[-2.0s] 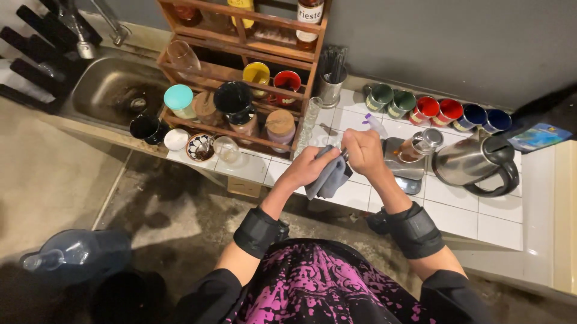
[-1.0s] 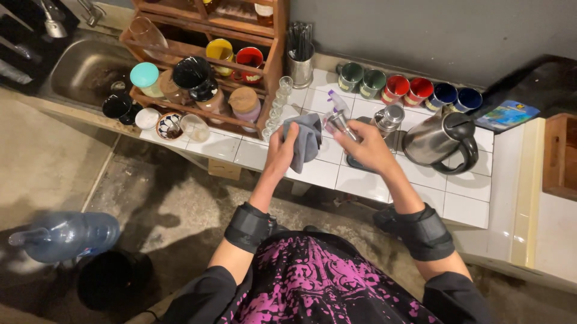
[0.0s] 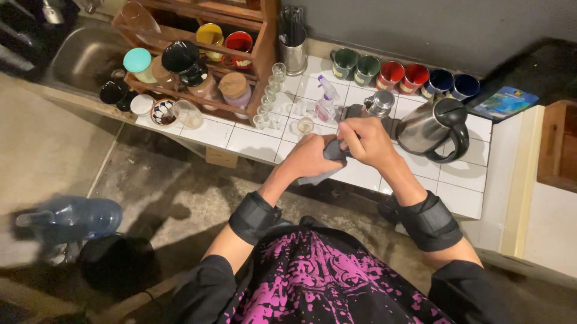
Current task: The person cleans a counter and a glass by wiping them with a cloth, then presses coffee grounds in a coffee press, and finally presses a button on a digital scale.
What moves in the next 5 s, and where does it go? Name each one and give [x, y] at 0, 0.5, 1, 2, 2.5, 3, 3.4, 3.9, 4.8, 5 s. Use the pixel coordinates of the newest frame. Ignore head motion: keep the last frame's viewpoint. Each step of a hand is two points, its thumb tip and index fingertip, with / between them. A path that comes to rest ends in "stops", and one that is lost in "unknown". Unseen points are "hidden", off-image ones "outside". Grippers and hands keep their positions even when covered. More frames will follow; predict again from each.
grey cloth: [326, 164] [322, 172] [326, 182] [296, 148] [204, 144] [150, 140] [147, 144] [147, 149] [168, 154] [185, 156]
steel jigger: [343, 146] [344, 147] [353, 156] [320, 140] [253, 125] [199, 127] [202, 130] [200, 127] [197, 123] [197, 123]
left hand: [342, 166]/[337, 149] [342, 168]/[335, 161] [351, 177]/[343, 169] [276, 124]/[294, 131] [177, 130]/[198, 131] [127, 124]/[147, 129] [130, 131]/[144, 137] [133, 137]/[146, 142] [165, 141]/[170, 144] [179, 143]/[186, 143]
right hand: [341, 125]/[342, 137] [342, 131]/[351, 137] [356, 140]/[361, 145] [328, 129]/[322, 138] [245, 131]/[240, 127] [181, 133]/[188, 129] [186, 129]/[194, 124] [187, 126]/[191, 123] [206, 131]/[212, 134] [224, 123]/[229, 124]

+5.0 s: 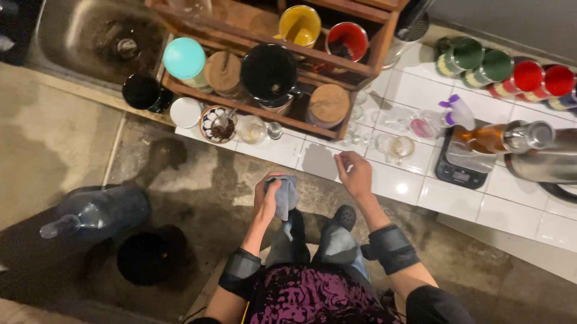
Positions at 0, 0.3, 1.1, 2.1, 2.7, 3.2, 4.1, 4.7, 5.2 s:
grey cloth: [285, 196] [303, 196] [363, 202] [382, 222] [365, 215] [318, 194] [276, 191] [275, 193] [275, 196]
small clear shot glass: [385, 143] [382, 150] [373, 178] [382, 183] [369, 174] [338, 172] [323, 144] [321, 141] [319, 141]
left hand: [278, 180]/[282, 176] [295, 187]/[302, 176] [367, 196]/[357, 177] [416, 223]/[400, 197] [358, 176]/[376, 194] [302, 164]/[309, 173] [265, 164]/[273, 171] [264, 165]/[269, 182] [264, 169]/[271, 178]
right hand: [335, 156]/[340, 155] [365, 155]/[372, 145] [393, 195]/[389, 193] [402, 198]/[395, 199] [393, 193]/[383, 197] [357, 178]/[348, 180] [318, 152]/[318, 149] [317, 149]/[315, 145] [314, 149]/[315, 142]

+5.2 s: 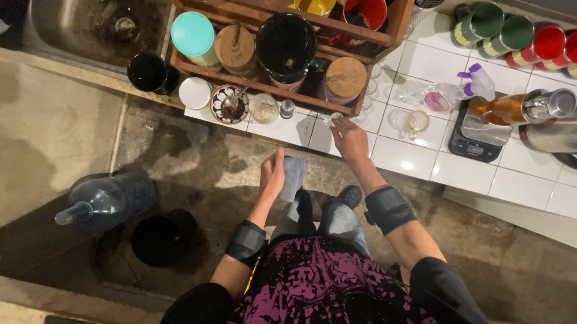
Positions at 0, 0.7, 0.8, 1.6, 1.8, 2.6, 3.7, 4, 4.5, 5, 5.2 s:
grey cloth: [292, 177] [309, 181] [314, 178] [342, 183] [366, 183] [503, 236] [509, 191] [490, 212] [420, 196] [388, 160] [381, 149]
small clear shot glass: [410, 94] [410, 94] [410, 94] [404, 98] [409, 120] [468, 170] [463, 156] [450, 152] [414, 143] [382, 135] [380, 126]
left hand: [280, 150]/[287, 159] [303, 159]/[308, 161] [307, 164]/[315, 158] [333, 178]/[331, 161] [358, 177]/[355, 158] [536, 243]/[516, 202] [506, 204]/[501, 181] [524, 220]/[514, 187] [437, 171]/[427, 175] [393, 174]/[384, 148] [368, 157]/[373, 136]
right hand: [332, 128]/[332, 120] [377, 127]/[381, 127] [400, 120]/[406, 114] [425, 102]/[427, 100] [439, 134]/[440, 134] [544, 225]/[536, 218] [530, 198]/[517, 193] [510, 186]/[495, 186] [467, 189]/[448, 186] [403, 165]/[397, 157] [395, 147]/[389, 147]

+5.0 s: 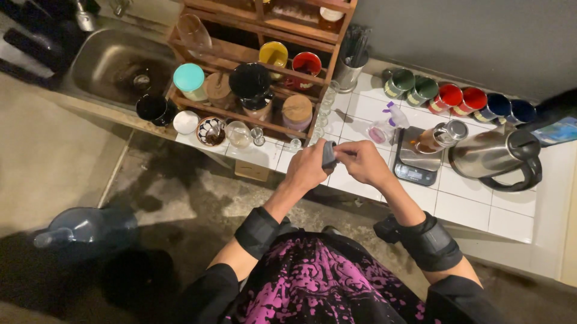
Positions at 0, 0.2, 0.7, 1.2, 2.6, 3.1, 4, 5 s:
grey cloth: [328, 156] [325, 151] [321, 162] [317, 170] [242, 175] [242, 175] [242, 176] [285, 184]
small clear shot glass: [334, 153] [333, 148] [331, 151] [337, 150] [284, 146] [286, 146] stops
left hand: [333, 166]/[324, 146] [317, 159]/[318, 141] [333, 170]/[325, 150] [321, 158]/[317, 154] [248, 166]/[247, 165] [247, 167]/[246, 165] [248, 167]/[247, 166] [280, 173]/[283, 168]
right hand: [336, 154]/[333, 151] [333, 147]/[331, 149] [347, 138]/[340, 144] [355, 146]/[348, 147] [275, 148]/[274, 145] [279, 144]/[278, 143] [274, 142]/[277, 138] [353, 157]/[355, 149]

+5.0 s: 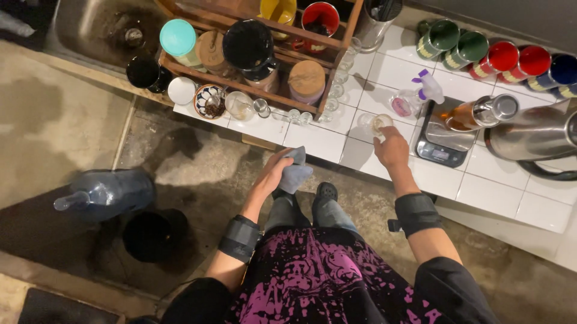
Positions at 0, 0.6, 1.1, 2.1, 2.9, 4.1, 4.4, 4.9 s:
grey cloth: [295, 170] [341, 179] [409, 163] [418, 164] [402, 145] [410, 158] [414, 155] [423, 156]
small glass cup with handle: [381, 125] [390, 142] [424, 150] [440, 148] [433, 161] [440, 163] [438, 161] [445, 154]
left hand: [289, 159]/[294, 150] [335, 167]/[342, 149] [425, 173]/[406, 124] [443, 175]/[435, 130] [406, 122]/[403, 124] [411, 127]/[419, 142] [424, 132]/[416, 133] [433, 136]/[425, 133]
right hand: [375, 139]/[379, 129] [393, 147]/[391, 143] [428, 156]/[423, 151] [441, 150]/[433, 150] [440, 160]/[430, 160] [448, 168]/[443, 164] [433, 168]/[429, 163] [440, 166]/[438, 158]

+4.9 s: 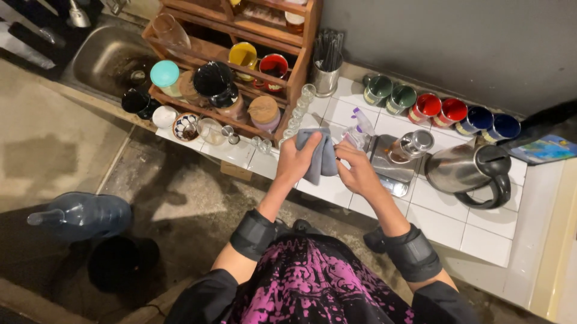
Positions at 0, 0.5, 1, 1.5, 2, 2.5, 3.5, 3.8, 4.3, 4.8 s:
grey cloth: [317, 154] [305, 155] [252, 156] [220, 150] [186, 153] [186, 160] [192, 171] [207, 166] [251, 172] [293, 181]
small glass cup with handle: [332, 151] [320, 147] [266, 149] [245, 155] [239, 158] [236, 144] [234, 136] stops
left hand: [317, 135]/[320, 137] [298, 131]/[308, 152] [245, 135]/[254, 148] [218, 132]/[223, 141] [185, 138]/[187, 145] [184, 146]/[187, 152] [192, 156]/[195, 164] [206, 157]/[210, 158] [252, 162]/[254, 162] [295, 170]/[292, 171]
right hand: [335, 164]/[332, 158] [319, 169]/[316, 160] [254, 161]/[260, 147] [238, 147]/[242, 146] [233, 155]/[237, 164] [228, 140]/[230, 154] [224, 143]/[227, 158] [239, 150]/[241, 154] [333, 135]/[347, 132] [356, 119]/[368, 112]

